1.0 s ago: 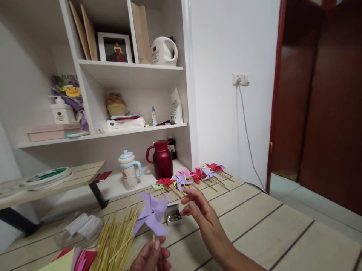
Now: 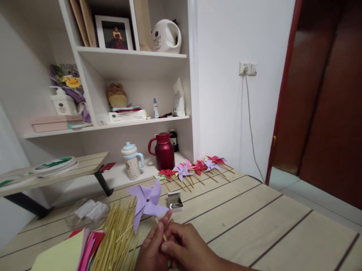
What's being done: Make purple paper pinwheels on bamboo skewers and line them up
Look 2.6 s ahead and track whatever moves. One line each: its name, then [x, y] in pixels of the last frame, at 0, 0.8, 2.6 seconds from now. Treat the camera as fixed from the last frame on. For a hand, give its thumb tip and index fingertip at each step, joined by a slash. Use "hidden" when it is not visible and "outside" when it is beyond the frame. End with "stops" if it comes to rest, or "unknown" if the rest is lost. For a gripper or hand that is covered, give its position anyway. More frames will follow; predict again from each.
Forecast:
purple paper pinwheel on a bamboo skewer: [147, 201] [146, 201] [150, 189]
right hand: [161, 248]/[167, 249] [163, 237]/[168, 249] [168, 227]/[174, 233]

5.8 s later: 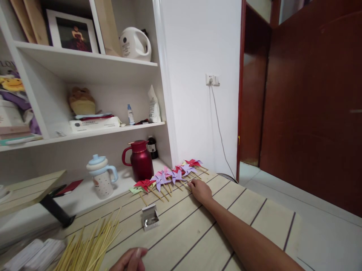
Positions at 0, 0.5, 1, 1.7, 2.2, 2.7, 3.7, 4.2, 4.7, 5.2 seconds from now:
right hand: [189, 187]/[191, 184] [190, 182]/[191, 180] [169, 195]/[168, 203] outside/[149, 270] [141, 270]/[148, 268] [144, 268]/[146, 268] [145, 267]/[144, 268] stops

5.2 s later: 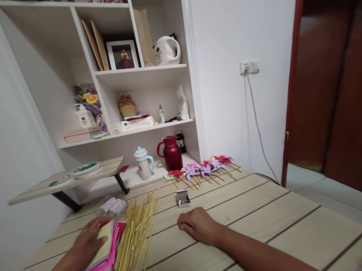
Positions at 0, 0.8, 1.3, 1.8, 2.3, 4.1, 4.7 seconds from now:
yellow paper square with diagonal cuts: [103, 242] hidden hidden hidden [90, 252] [186, 202] [187, 203]
right hand: [182, 227]/[181, 229] [181, 227]/[180, 229] [182, 227]/[180, 229] [182, 227]/[180, 229] [181, 227]/[180, 229] [189, 206]/[184, 199] [190, 204]/[187, 199]

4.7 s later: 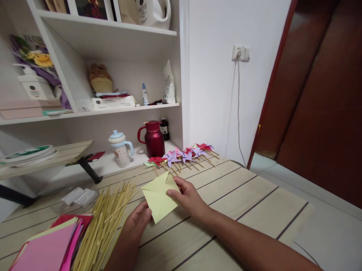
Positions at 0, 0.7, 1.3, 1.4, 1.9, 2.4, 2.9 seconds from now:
yellow paper square with diagonal cuts: [161, 196] [169, 251] [169, 251] [168, 259] [154, 214] [157, 204] [145, 202]
left hand: [155, 205]/[157, 198] [156, 206]/[159, 205] [135, 200]/[140, 202] [137, 201]/[142, 203] [129, 197]/[140, 195] [156, 207]/[153, 208] [152, 210]/[152, 205]
right hand: [167, 192]/[164, 187] [166, 190]/[162, 189] [160, 256]/[153, 233] [158, 253]/[157, 239] [164, 194]/[170, 196] [166, 190]/[171, 193] [170, 188]/[167, 180]

